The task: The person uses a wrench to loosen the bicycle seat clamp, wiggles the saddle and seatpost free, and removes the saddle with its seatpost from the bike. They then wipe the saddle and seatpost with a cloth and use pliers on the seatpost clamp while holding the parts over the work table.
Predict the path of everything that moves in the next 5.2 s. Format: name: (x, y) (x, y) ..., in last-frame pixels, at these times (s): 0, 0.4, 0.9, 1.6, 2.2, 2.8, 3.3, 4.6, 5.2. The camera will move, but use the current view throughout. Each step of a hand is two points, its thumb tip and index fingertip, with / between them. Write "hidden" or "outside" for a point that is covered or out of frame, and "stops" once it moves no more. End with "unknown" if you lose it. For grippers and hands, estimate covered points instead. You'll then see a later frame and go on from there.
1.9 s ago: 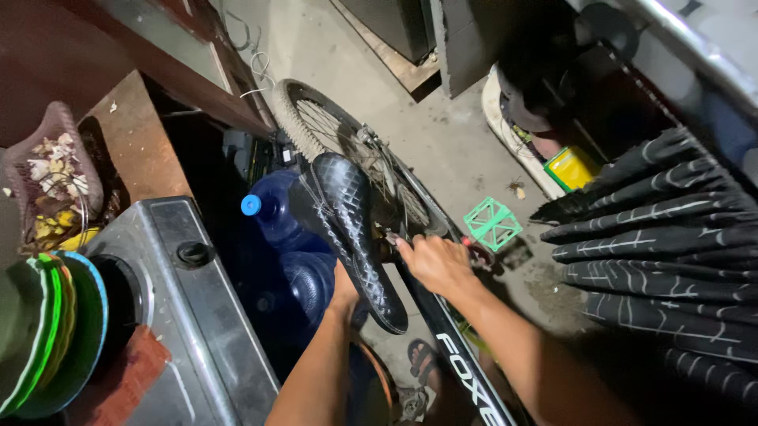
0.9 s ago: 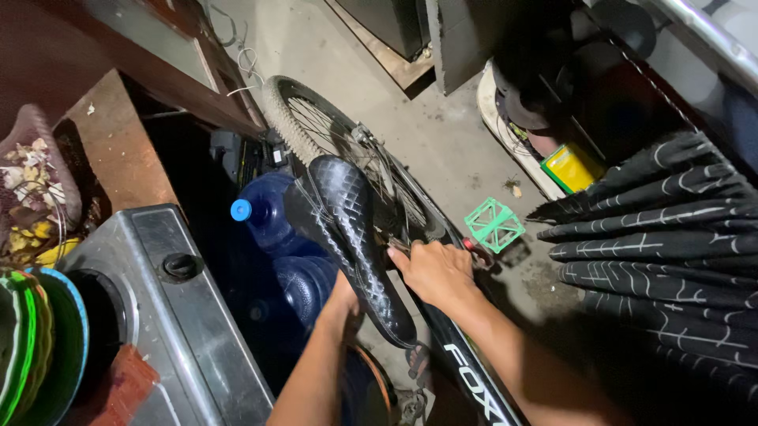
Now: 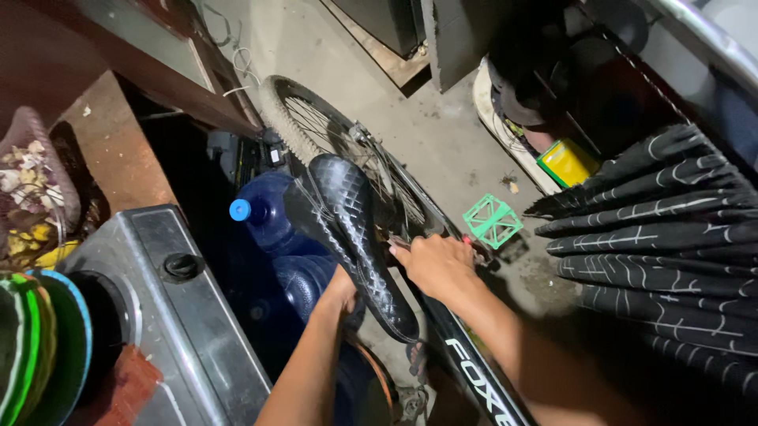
black bicycle saddle with gold seatpost: (349, 234) (346, 235) (344, 234) (350, 235) (349, 237) (355, 258) (355, 258) (349, 244) (345, 253)
rusty metal pliers: (397, 241) (392, 242) (398, 244) (397, 242) (407, 245) (740, 61) outside outside outside
left hand: (372, 256)/(377, 255) (367, 251)/(372, 243) (367, 249)/(378, 258) (375, 255)/(381, 250) (374, 261)/(382, 261) (438, 121)/(438, 103) (664, 103)/(649, 90) (339, 214)/(338, 207) (342, 251)/(343, 244)
right hand: (395, 248)/(421, 257) (398, 243)/(420, 260) (407, 241)/(413, 237) (404, 243)/(424, 256) (430, 255)/(427, 238) (735, 121)/outside outside (391, 278)/(413, 236) (405, 275)/(424, 252)

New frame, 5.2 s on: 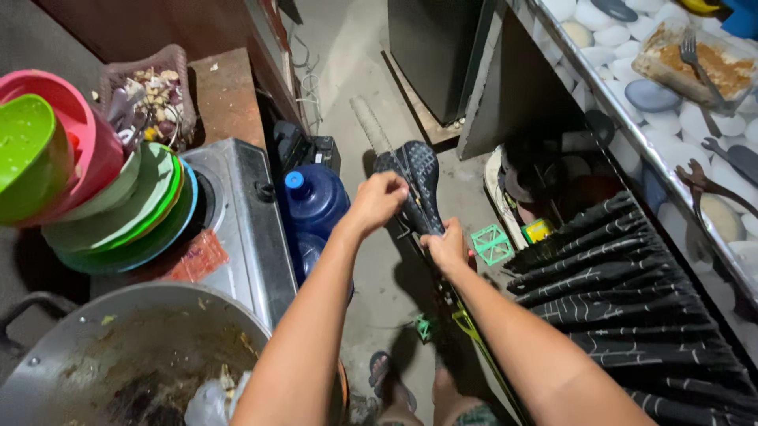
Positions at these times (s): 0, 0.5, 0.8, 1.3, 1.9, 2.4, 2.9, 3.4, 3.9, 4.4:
black bicycle saddle with gold seatpost: (416, 187) (401, 179) (399, 166) (392, 142) (396, 134) (388, 81) outside outside outside (524, 50)
dark blue cloth: outside outside outside outside outside outside outside outside outside (607, 70)
left hand: (404, 194)/(403, 191) (399, 205)/(399, 202) (398, 210)/(395, 208) (386, 163)/(395, 182) (419, 166)/(401, 165) (423, 89)/(405, 98) outside outside (757, 98)/(708, 65) (485, 129)/(489, 116)
right hand: (424, 240)/(442, 229) (414, 242)/(432, 211) (407, 226)/(417, 206) (401, 195)/(401, 188) (407, 187)/(405, 186) (499, 93)/(488, 87) (730, 137)/(737, 119) outside outside (510, 128)/(562, 50)

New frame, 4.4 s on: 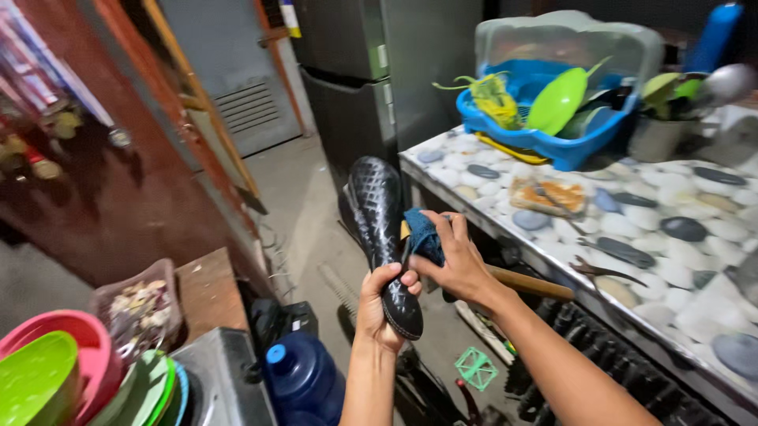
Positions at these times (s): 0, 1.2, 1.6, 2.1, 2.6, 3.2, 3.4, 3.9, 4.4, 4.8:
black bicycle saddle with gold seatpost: (381, 237) (321, 238) (305, 257) (342, 261) (331, 276) (331, 267) (339, 260) (362, 262) (374, 261) (367, 267)
dark blue cloth: (424, 237) (482, 253) (491, 234) (374, 243) (355, 264) (358, 261) (362, 214) (356, 215) (367, 220) (357, 219)
left hand: (396, 268)/(399, 258) (312, 302)/(328, 265) (349, 280)/(332, 280) (363, 272)/(352, 261) (350, 277)/(352, 276) (355, 282)/(356, 280) (368, 285)/(366, 280) (392, 290)/(391, 288) (383, 281)/(408, 289) (383, 285)/(399, 289)
right hand: (415, 262)/(426, 213) (494, 280)/(490, 240) (511, 254)/(512, 216) (412, 272)/(384, 240) (410, 279)/(378, 264) (416, 260)/(375, 253) (402, 228)/(379, 203) (387, 232)/(362, 213) (410, 227)/(386, 230) (400, 249)/(369, 238)

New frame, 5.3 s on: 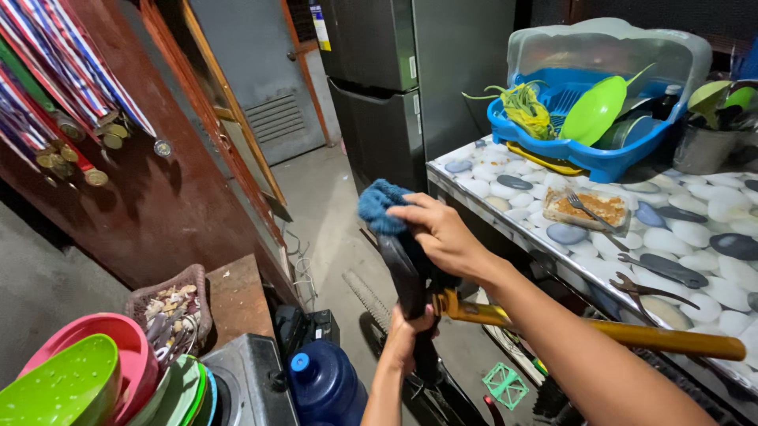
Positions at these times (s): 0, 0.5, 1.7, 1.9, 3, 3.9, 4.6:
black bicycle saddle with gold seatpost: (411, 282) (385, 269) (359, 258) (350, 262) (356, 191) (435, 191) (427, 219)
dark blue cloth: (384, 207) (424, 223) (547, 239) (546, 236) (494, 347) (445, 277) (459, 265)
left hand: (432, 305)/(428, 297) (394, 278)/(407, 290) (378, 271)/(376, 279) (374, 270)/(373, 280) (406, 248)/(421, 238) (445, 293)/(439, 284) (450, 302)/(440, 277)
right hand: (420, 233)/(391, 215) (449, 233)/(430, 217) (566, 262)/(551, 230) (551, 259)/(537, 231) (484, 328)/(482, 302) (425, 237)/(439, 233) (455, 261)/(467, 257)

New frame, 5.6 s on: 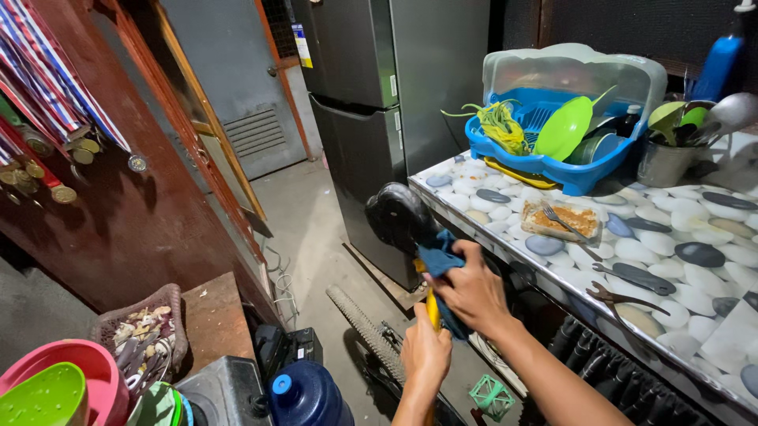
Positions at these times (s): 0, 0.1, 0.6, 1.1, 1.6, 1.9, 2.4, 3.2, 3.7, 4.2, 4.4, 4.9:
black bicycle saddle with gold seatpost: (411, 227) (407, 235) (419, 235) (442, 227) (488, 234) (485, 233) (485, 237) (493, 245) (480, 253) (465, 253) (457, 250) (445, 246)
dark blue cloth: (441, 260) (458, 278) (466, 256) (481, 320) (479, 336) (481, 339) (454, 293) (465, 286) (489, 320) (487, 321) (483, 317) (480, 322)
left hand: (443, 332)/(424, 315) (439, 329)/(419, 314) (447, 331)/(430, 311) (452, 324)/(425, 311) (455, 318)/(436, 313) (458, 320)/(439, 315) (459, 330)/(439, 322) (464, 335)/(444, 321) (463, 336)/(436, 321) (471, 323)/(450, 313) (466, 314)/(448, 308) (442, 288)/(442, 311)
right hand: (433, 282)/(443, 273) (454, 288)/(461, 280) (447, 270)/(465, 265) (457, 279)/(473, 266) (476, 270)/(469, 264) (474, 269)/(467, 268) (475, 312)/(459, 288) (471, 293)/(476, 286) (477, 281)/(480, 281) (484, 277)/(482, 267) (486, 274)/(495, 253) (487, 269)/(480, 255)

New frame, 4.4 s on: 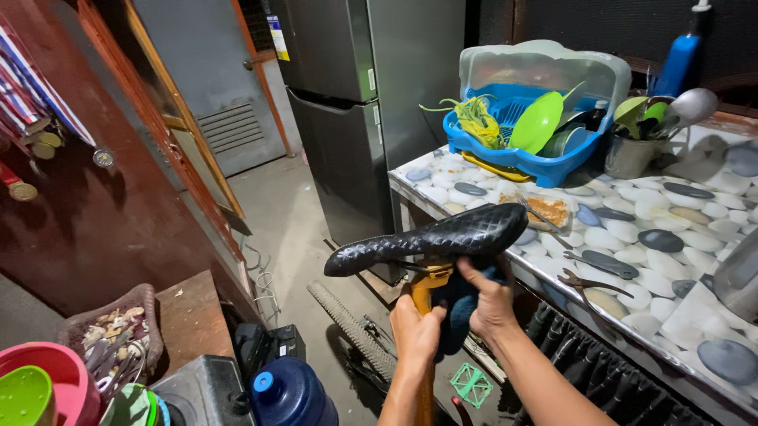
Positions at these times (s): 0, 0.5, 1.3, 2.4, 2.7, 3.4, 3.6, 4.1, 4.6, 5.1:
black bicycle saddle with gold seatpost: (432, 243) (421, 239) (420, 242) (399, 244) (400, 241) (401, 245) (401, 245) (409, 252) (407, 249) (401, 244)
dark blue cloth: (457, 308) (454, 312) (450, 319) (465, 322) (437, 300) (427, 288) (432, 293) (426, 283) (447, 326) (427, 298)
left hand: (442, 305)/(425, 300) (417, 280)/(418, 303) (423, 287)/(412, 276) (412, 284)/(398, 283) (413, 282)/(399, 279) (413, 286)/(399, 283) (415, 286)/(403, 294) (416, 293)/(396, 285) (412, 287)/(397, 278) (410, 285)/(393, 270)
right hand: (460, 265)/(469, 245) (461, 261)/(455, 247) (460, 265)/(435, 261) (457, 261)/(458, 269) (425, 281)/(432, 254) (432, 287)/(422, 254) (427, 282)/(416, 255) (428, 296)/(417, 267) (420, 289)/(426, 271) (426, 288)/(425, 261)

